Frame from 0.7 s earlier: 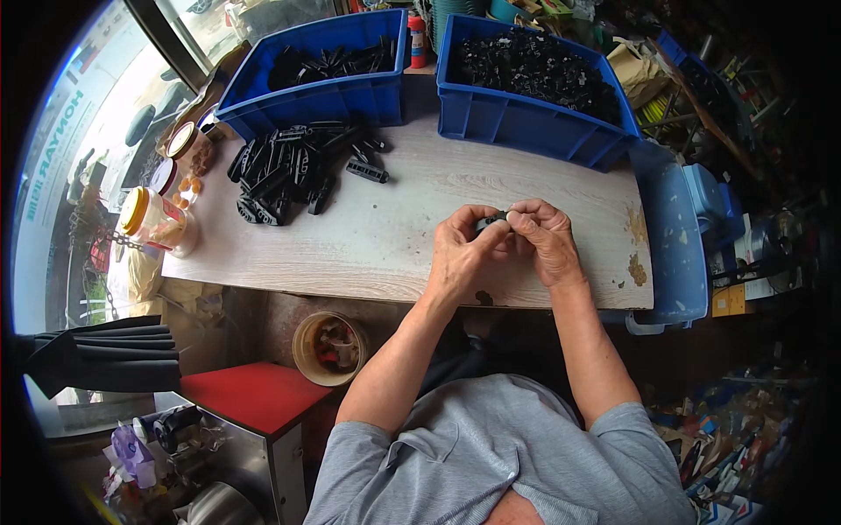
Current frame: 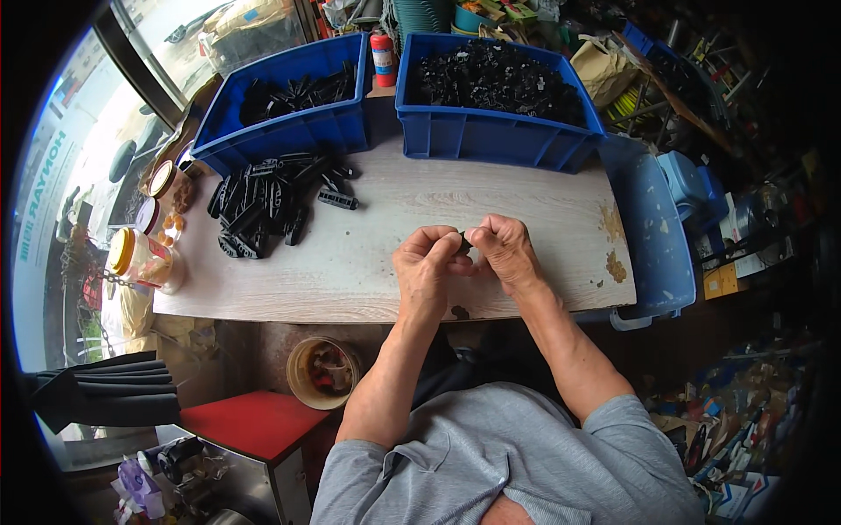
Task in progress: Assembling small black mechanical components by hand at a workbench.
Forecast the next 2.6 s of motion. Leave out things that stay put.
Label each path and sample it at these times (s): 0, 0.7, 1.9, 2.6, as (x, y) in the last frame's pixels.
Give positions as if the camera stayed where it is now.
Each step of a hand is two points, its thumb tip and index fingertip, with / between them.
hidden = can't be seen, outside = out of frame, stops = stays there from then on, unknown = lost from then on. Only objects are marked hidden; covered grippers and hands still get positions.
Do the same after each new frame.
left hand: (454, 236)/(456, 235) (445, 226)/(456, 227) (469, 254)/(469, 249) (549, 121)/(544, 71)
right hand: (469, 223)/(482, 247) (475, 221)/(478, 243) (636, 219)/(628, 238) (595, 176)/(591, 192)

